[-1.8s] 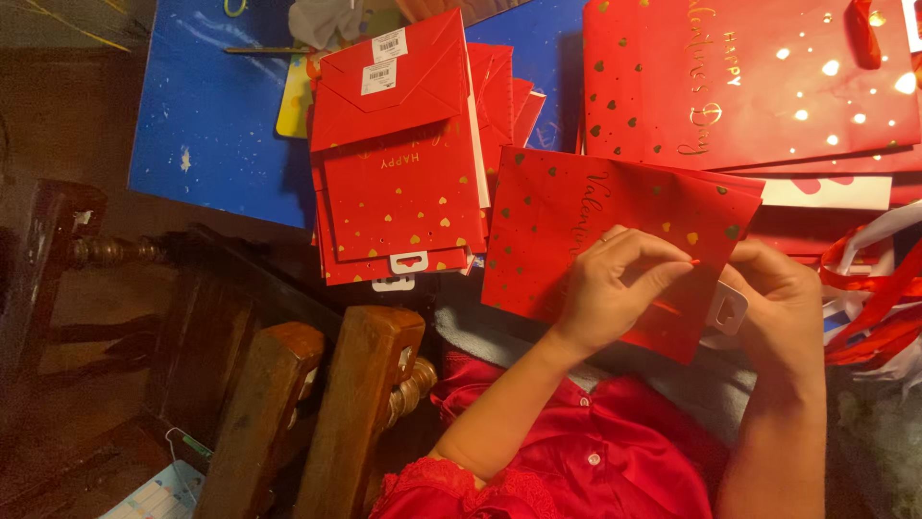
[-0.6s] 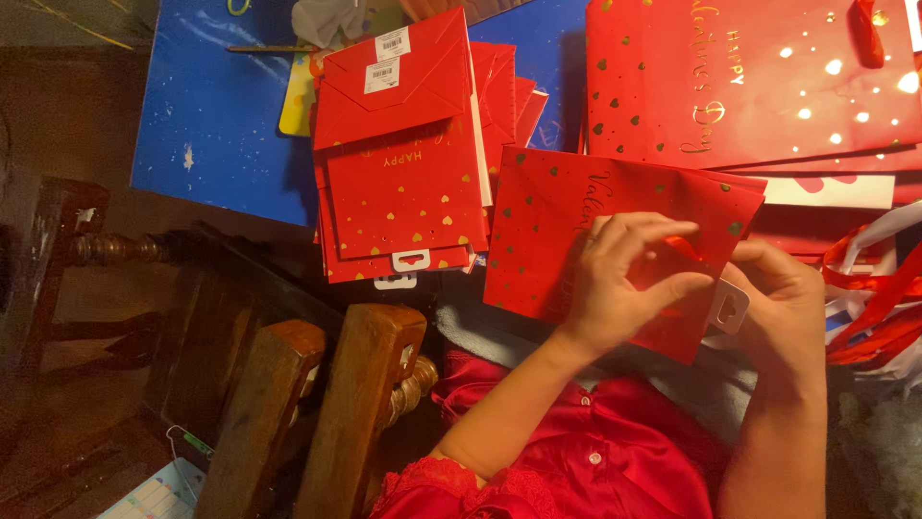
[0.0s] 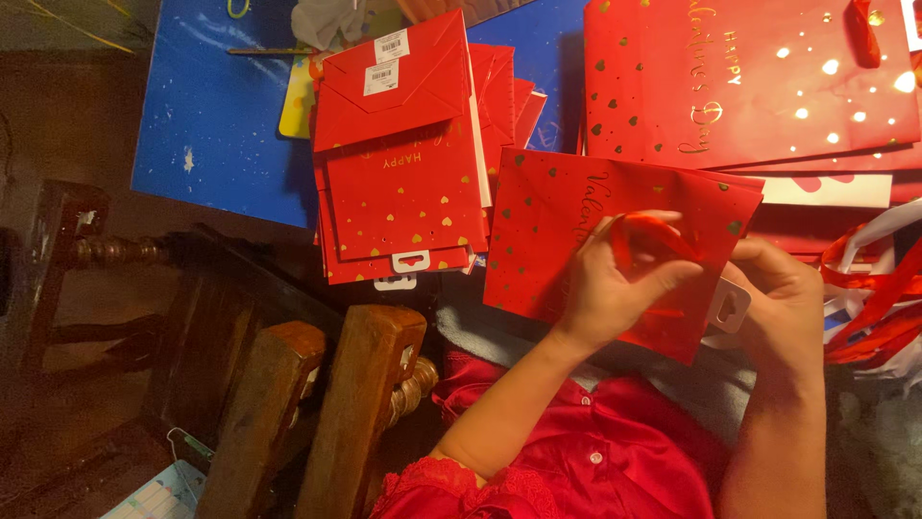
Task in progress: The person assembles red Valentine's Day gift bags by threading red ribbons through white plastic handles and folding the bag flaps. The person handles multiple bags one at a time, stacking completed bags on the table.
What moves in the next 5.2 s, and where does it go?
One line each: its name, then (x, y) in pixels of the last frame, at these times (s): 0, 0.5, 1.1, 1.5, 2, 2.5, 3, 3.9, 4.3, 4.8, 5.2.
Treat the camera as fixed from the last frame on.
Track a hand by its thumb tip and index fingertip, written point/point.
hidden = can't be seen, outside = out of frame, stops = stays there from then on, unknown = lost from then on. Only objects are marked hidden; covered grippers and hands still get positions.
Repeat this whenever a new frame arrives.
small red Valentine's gift bag: (612, 249) (613, 248) (615, 247) (619, 248) (608, 230) stops
red ribbon handle: (625, 238) (614, 247) (581, 236) (511, 276) (511, 276) (500, 269) (497, 268) (509, 257) (791, 247) (789, 227) (809, 221)
left hand: (681, 260)/(664, 234) (680, 258)/(671, 241) (639, 228)/(638, 223) (671, 308)/(641, 256) (667, 288)/(648, 277) (665, 307)/(659, 275) (660, 294)/(654, 283) (665, 296)/(654, 289) (666, 295)/(655, 290) (671, 298)/(657, 290) (666, 293)/(655, 279)
right hand: (720, 260)/(712, 251) (720, 254)/(714, 251) (744, 242)/(717, 247) (758, 239)/(726, 237) (703, 293)/(692, 274) (688, 298)/(695, 286) (693, 296)/(698, 283) (707, 295)/(701, 266) (730, 277)/(741, 251) (721, 275)/(721, 263) (715, 287)/(712, 259)

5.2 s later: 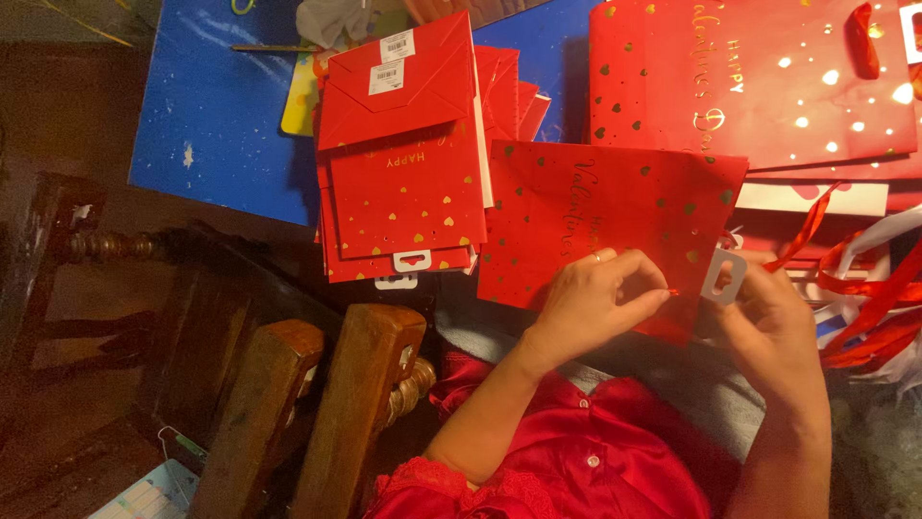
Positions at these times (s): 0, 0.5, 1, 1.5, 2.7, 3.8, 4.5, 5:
red ribbon handle: (807, 228) (832, 230) (802, 248) (786, 236) (773, 217) (764, 219) stops
left hand: (664, 297)/(653, 283) (656, 292)/(653, 284) (658, 294)/(652, 284) (657, 294)/(651, 286) (671, 313)/(662, 288) (665, 300)/(657, 293) (669, 299)/(655, 291) (689, 308)/(658, 283)
right hand: (712, 292)/(709, 264) (733, 268)/(730, 261) (691, 310)/(691, 277) (709, 297)/(704, 264) (715, 276)/(719, 260) (709, 280)/(713, 267) (701, 295)/(703, 263) (697, 306)/(694, 268)

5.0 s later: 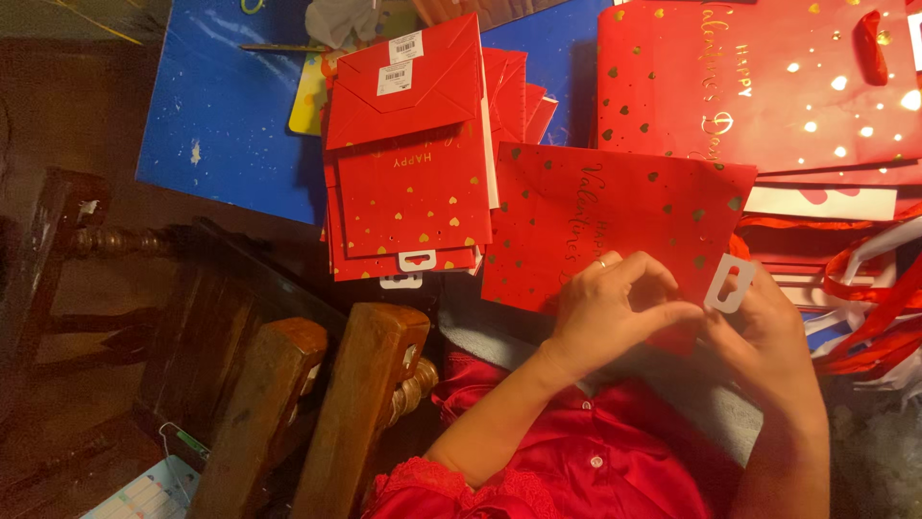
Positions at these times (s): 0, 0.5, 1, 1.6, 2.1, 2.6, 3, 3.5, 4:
small red Valentine's gift bag: (611, 241) (611, 240) (612, 238) (615, 238) (615, 267) (651, 283) (630, 222) (615, 237) (603, 241)
red ribbon handle: (771, 222) (761, 239) hidden hidden hidden hidden hidden hidden hidden
red ribbon handle: hidden hidden hidden hidden hidden hidden (712, 237) (712, 237) (684, 258)
left hand: (693, 312)/(662, 286) (695, 312)/(666, 272) (698, 306)/(675, 277) (696, 351)/(702, 265) (688, 394)/(714, 373) (714, 510)/(740, 505) (685, 258)/(698, 242) (713, 274)/(687, 225) (684, 245)/(682, 240)
right hand: (700, 310)/(699, 272) (730, 294)/(739, 266) (838, 332)/(847, 318) (814, 236)/(818, 207) (789, 282)/(824, 234) (753, 312)/(776, 275) (766, 276)/(766, 274) (759, 259)/(771, 243) (751, 246)/(758, 231)

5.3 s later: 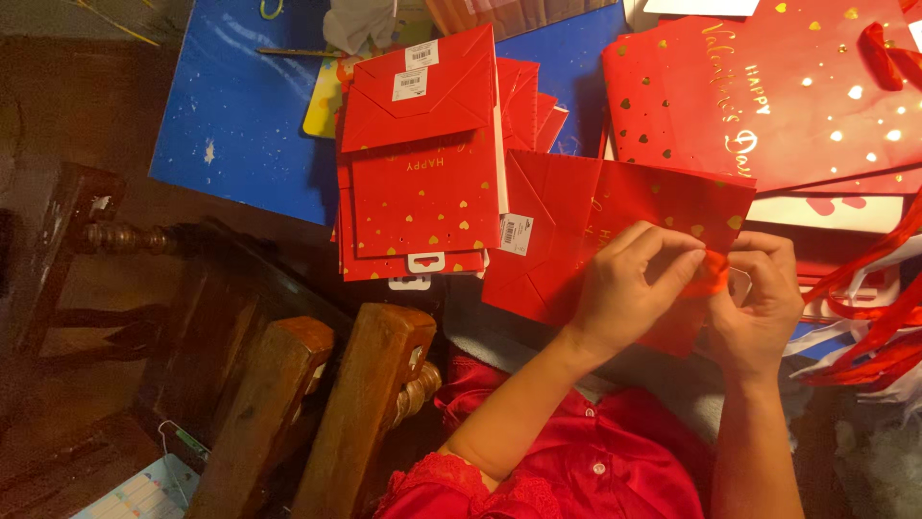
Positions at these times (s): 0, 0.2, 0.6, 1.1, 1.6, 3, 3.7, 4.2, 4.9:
red ribbon handle: (710, 274) (710, 277) (711, 280) (700, 259) (668, 261) (681, 276) (628, 303) (601, 294) (580, 289)
left hand: (704, 258)/(695, 244) (691, 258)/(698, 236) (703, 269)/(706, 258) (684, 249)/(692, 233) (685, 261)/(684, 239) (691, 283)/(700, 241) (695, 278)/(685, 259) (679, 257)/(668, 253) (684, 272)/(680, 242)
right hand: (706, 267)/(713, 263) (707, 269)/(713, 265) (721, 264)/(717, 266) (712, 260)/(712, 265) (711, 260)/(712, 266) (715, 262)/(714, 253) (744, 288)/(727, 260) (759, 290)/(753, 258) (753, 291)/(752, 254)

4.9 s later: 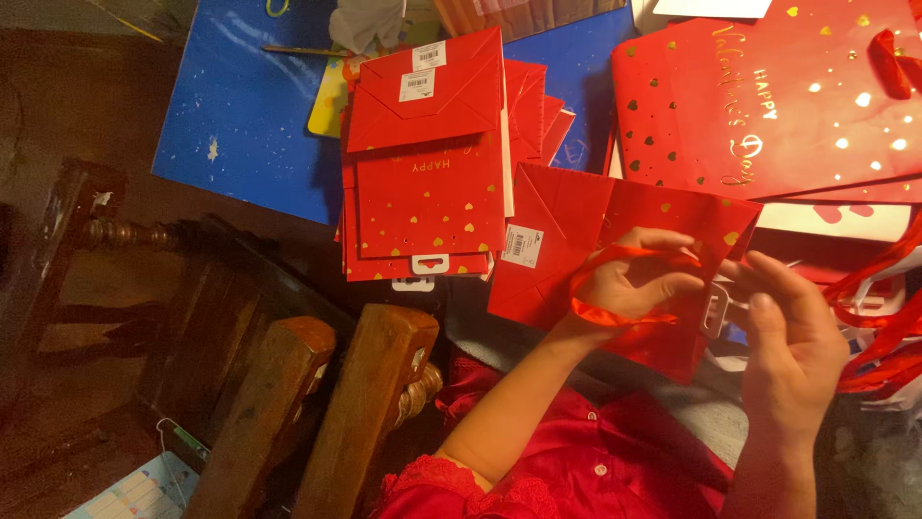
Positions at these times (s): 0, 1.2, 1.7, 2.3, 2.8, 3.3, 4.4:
small red Valentine's gift bag: (614, 265) (613, 265) (616, 267) (629, 258) (646, 192) stops
red ribbon handle: (583, 293) (581, 303) (594, 302) (619, 240) (639, 191) (639, 191) (667, 281)
left hand: (688, 277)/(684, 246) (677, 265)/(675, 264) (669, 291)/(675, 281) (672, 340)/(664, 310) (687, 255)/(678, 241) (688, 266)/(674, 254) (677, 275)/(674, 259)
right hand: (757, 296)/(756, 260) (706, 276)/(710, 269) (724, 269)/(726, 262) (733, 296)/(731, 278) (698, 283)/(752, 223) (728, 305)/(790, 255) (708, 278)/(714, 267)

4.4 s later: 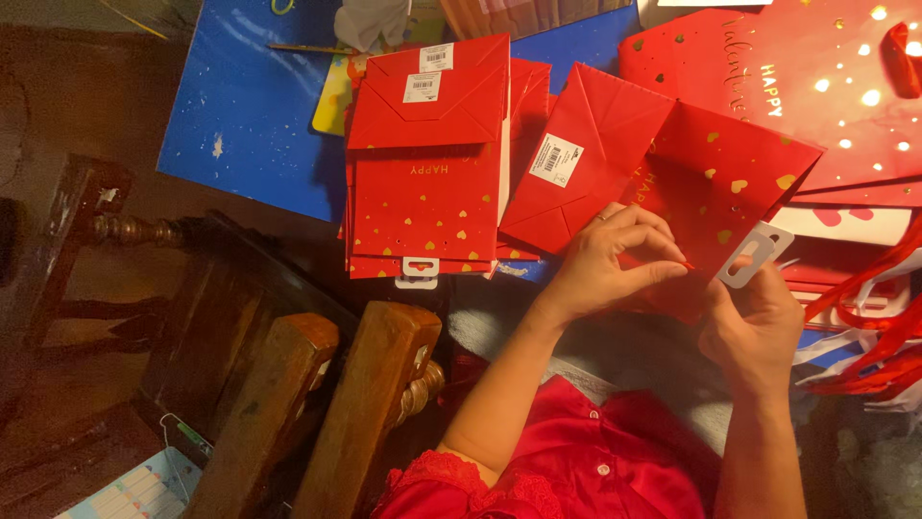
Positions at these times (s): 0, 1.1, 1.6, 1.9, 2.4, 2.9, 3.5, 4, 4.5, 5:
red ribbon handle: (670, 281) (671, 288) (683, 268) stops
right hand: (711, 278)/(717, 268) (728, 272)/(759, 258) (716, 276)/(715, 264) (734, 276)/(735, 273) (714, 269)/(732, 246) (713, 277)/(715, 251) (715, 272)/(722, 249) (719, 271)/(724, 259) (723, 270)/(727, 268) (720, 276)/(733, 259)

